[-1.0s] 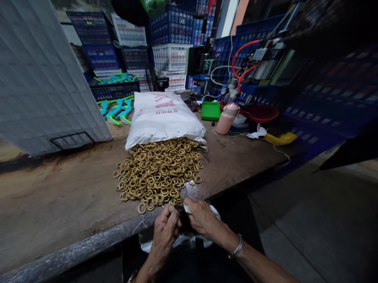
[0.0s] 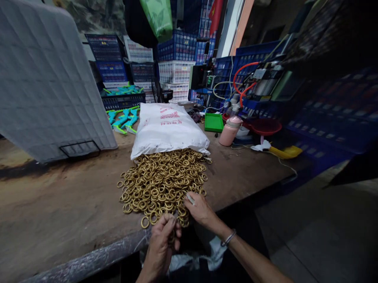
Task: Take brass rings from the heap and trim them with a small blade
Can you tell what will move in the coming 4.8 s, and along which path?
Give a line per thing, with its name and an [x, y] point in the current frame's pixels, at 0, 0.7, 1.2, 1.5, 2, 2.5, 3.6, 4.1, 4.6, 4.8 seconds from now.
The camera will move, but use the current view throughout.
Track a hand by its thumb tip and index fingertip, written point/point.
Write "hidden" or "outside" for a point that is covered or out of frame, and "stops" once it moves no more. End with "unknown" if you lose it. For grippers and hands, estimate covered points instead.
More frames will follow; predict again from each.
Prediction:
small blade with white handle: [190, 198] [196, 211] [203, 227] [207, 225] [203, 242] [188, 232] [214, 177] [211, 192] [199, 197] [205, 196]
brass ring: hidden [187, 223] [195, 236] [198, 238] [196, 238] [182, 246] hidden hidden hidden hidden
left hand: [175, 217]/[177, 222] [186, 222]/[186, 230] [196, 235]/[199, 251] [198, 238]/[200, 248] [197, 239]/[196, 255] [183, 242]/[183, 247] [194, 244]/[195, 245] [198, 235]/[199, 238] [200, 223]/[199, 226] [199, 210]/[194, 206]
right hand: [186, 200]/[188, 206] [189, 216]/[192, 228] [195, 229]/[199, 240] [202, 228]/[204, 242] [209, 248]/[202, 247] [186, 235]/[188, 213] [207, 179]/[208, 183] [206, 192]/[204, 191] [204, 200]/[197, 194] [202, 196]/[196, 197]

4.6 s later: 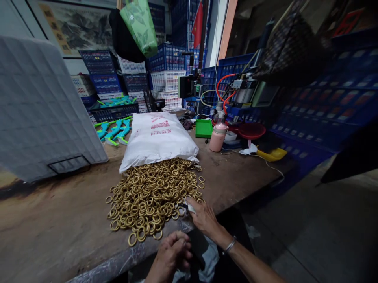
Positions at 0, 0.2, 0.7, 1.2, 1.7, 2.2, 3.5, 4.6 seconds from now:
small blade with white handle: [188, 208] [193, 207] [186, 216] [184, 224] [190, 232] [183, 242] [184, 212] [185, 229]
brass ring: hidden [182, 212] [176, 220] [176, 237] [177, 237] [173, 239] hidden hidden
left hand: [186, 236]/[187, 238] [185, 222]/[181, 218] [177, 225]/[179, 225] [176, 238]/[179, 245] [176, 239]/[177, 247] [175, 240]/[177, 248] [170, 237]/[172, 239] [170, 237]/[173, 245]
right hand: [193, 210]/[187, 204] [190, 207]/[185, 207] [178, 217]/[178, 224] [177, 228]/[178, 237] [184, 231]/[185, 240] [189, 249]/[183, 246] [182, 215]/[182, 218] [179, 228]/[180, 236]

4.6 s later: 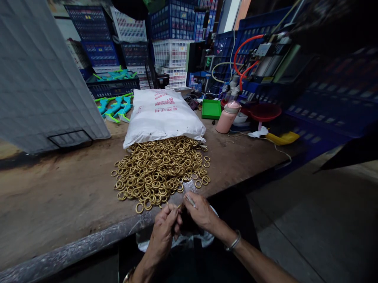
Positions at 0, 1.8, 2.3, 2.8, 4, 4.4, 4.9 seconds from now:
small blade with white handle: [191, 201] [190, 184] [194, 191] [194, 193] [188, 205] [183, 207] [182, 185]
brass ring: hidden [195, 176] [183, 200] [182, 208] [180, 204] [176, 208] [178, 213]
right hand: [185, 201]/[186, 207] [198, 193]/[199, 178] [185, 197]/[187, 202] [186, 203]/[187, 207] [187, 205]/[187, 211] [191, 210]/[185, 205] [185, 186]/[185, 183]

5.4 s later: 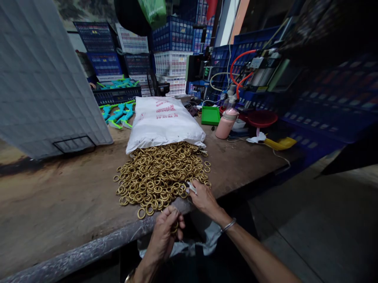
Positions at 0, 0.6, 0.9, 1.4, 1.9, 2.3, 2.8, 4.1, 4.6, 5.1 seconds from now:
small blade with white handle: [191, 188] [193, 194] [191, 203] [191, 197] [186, 207] [211, 170] [209, 158] [189, 211] [190, 205] [184, 215]
brass ring: [188, 190] [185, 208] [181, 207] [182, 208] [178, 205] [184, 214] [183, 211] hidden hidden hidden
left hand: [179, 210]/[180, 216] [183, 208]/[188, 208] [184, 208]/[186, 214] [178, 206]/[181, 217] [181, 207]/[180, 218] [184, 210]/[188, 222] [185, 209]/[187, 206] [180, 214]/[180, 218] [178, 214]/[179, 221] [177, 213]/[176, 220]
right hand: [191, 190]/[191, 191] [186, 206]/[186, 205] [182, 204]/[187, 210] [186, 200]/[185, 207] [192, 213]/[185, 210] [211, 172]/[209, 172] [207, 163]/[208, 162] [180, 209]/[184, 217] [184, 207]/[185, 216] [189, 221]/[183, 220]

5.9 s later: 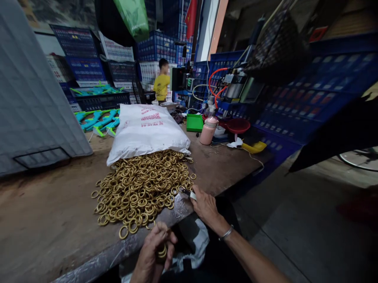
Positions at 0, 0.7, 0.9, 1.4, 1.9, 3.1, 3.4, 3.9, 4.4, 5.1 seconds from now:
small blade with white handle: [191, 194] [175, 211] [172, 214] [170, 215] [170, 228] [179, 194] [176, 204] [173, 196] [174, 197] [174, 200]
brass ring: hidden [165, 217] [161, 221] [162, 225] [159, 225] hidden hidden hidden hidden hidden
brass ring: hidden hidden hidden hidden hidden hidden [167, 206] [163, 202] [163, 206] [167, 216]
left hand: [169, 228]/[169, 230] [159, 221]/[159, 215] [160, 222]/[161, 230] [162, 225]/[164, 234] [163, 226]/[162, 234] [162, 218]/[165, 224] [164, 204]/[167, 209] [165, 202]/[166, 215] [162, 206]/[164, 215] [164, 216]/[164, 229]
right hand: [193, 197]/[191, 189] [167, 212]/[170, 216] [162, 218]/[166, 221] [163, 217]/[165, 223] [176, 232]/[170, 229] [179, 195]/[176, 195] [169, 202]/[170, 206] [166, 198]/[168, 203] [166, 198]/[166, 205] [180, 207]/[174, 205]

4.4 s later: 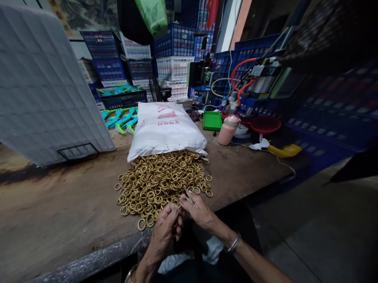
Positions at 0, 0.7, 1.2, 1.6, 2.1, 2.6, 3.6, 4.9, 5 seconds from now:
small blade with white handle: [190, 199] [189, 201] [188, 200] [190, 200] [195, 204] [190, 210] [195, 203] [188, 211] [188, 212]
brass ring: [179, 207] [182, 218] hidden hidden hidden hidden hidden hidden hidden
left hand: [178, 207]/[180, 215] [180, 218]/[180, 229] [183, 233]/[184, 244] [179, 236]/[182, 237] [183, 230]/[184, 218] [183, 221]/[185, 231] [183, 226]/[185, 235] [180, 217]/[182, 228] [180, 216]/[182, 229]
right hand: [182, 199]/[182, 206] [195, 209]/[189, 206] [188, 204]/[187, 200] [192, 203]/[189, 203] [189, 216]/[188, 213] [183, 217]/[184, 220] [199, 209]/[194, 203] [181, 210]/[184, 218] [181, 210]/[184, 218]

